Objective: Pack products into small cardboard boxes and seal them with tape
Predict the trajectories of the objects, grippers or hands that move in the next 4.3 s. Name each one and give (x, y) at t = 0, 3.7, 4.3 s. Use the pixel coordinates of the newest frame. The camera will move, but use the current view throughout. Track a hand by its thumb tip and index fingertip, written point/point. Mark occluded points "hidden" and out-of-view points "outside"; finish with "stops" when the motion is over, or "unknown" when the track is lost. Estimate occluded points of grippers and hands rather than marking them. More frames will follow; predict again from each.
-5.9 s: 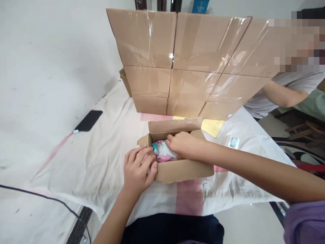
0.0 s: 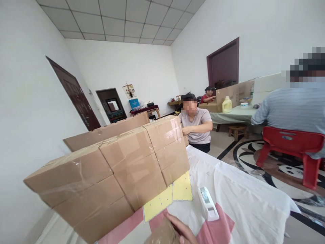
small cardboard box with glossy tape: (164, 236) outside outside
right hand: (179, 237)/(167, 215) (215, 207)/(214, 213) (209, 200)/(215, 208)

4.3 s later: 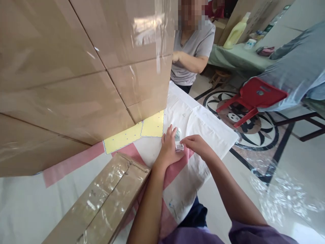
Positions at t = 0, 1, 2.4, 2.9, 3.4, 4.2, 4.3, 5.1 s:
strip of clear tape: hidden hidden hidden hidden hidden (169, 199) (162, 226) outside
left hand: (182, 148)/(177, 127) (180, 149)/(176, 128) (178, 146)/(173, 129) (178, 147)/(173, 129) (178, 148)/(173, 129) (159, 224)/(157, 209) outside/(143, 232) outside
right hand: (182, 141)/(185, 147) (178, 142)/(189, 145) (180, 148)/(182, 153) unknown

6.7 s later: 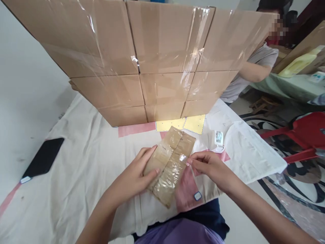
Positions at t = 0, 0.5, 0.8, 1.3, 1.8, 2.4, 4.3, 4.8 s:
small cardboard box with glossy tape: (169, 165) (167, 169) (164, 167) (162, 168) (163, 168) (165, 167) (271, 242) (269, 129)
strip of clear tape: (183, 159) (176, 156) (171, 157) (170, 157) (169, 158) hidden hidden hidden
left hand: (159, 167)/(161, 146) (169, 159)/(171, 129) (166, 157)/(173, 131) (166, 154)/(171, 133) (165, 155)/(171, 134) (166, 156)/(171, 135) (223, 191)/(219, 168) (165, 166)/(153, 169)
right hand: (187, 160)/(187, 167) (180, 153)/(182, 160) (176, 155)/(178, 162) (173, 156)/(175, 164) (171, 158)/(176, 167) (181, 159)/(187, 159) outside/(253, 196) (266, 134)/(285, 135)

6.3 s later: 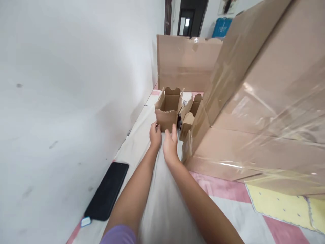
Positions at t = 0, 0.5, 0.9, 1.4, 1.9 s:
small cardboard box with scalloped flaps: (168, 110) (156, 110) (151, 110) (153, 113) (143, 113)
left hand: (159, 126)/(159, 121) (147, 126)/(147, 120) (144, 126)/(143, 121) (144, 128)/(146, 123) (136, 126)/(137, 124)
right hand: (168, 131)/(173, 124) (165, 120)/(165, 116) (163, 118)/(165, 120) (168, 120)/(167, 117) (172, 121)/(164, 120)

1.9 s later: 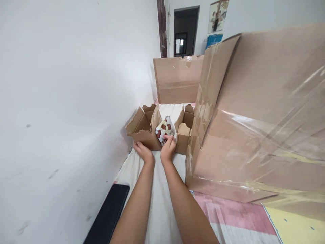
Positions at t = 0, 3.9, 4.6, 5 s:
white snack packet with brown squares: (166, 130) outside stops
left hand: (138, 142)/(138, 140) outside outside outside

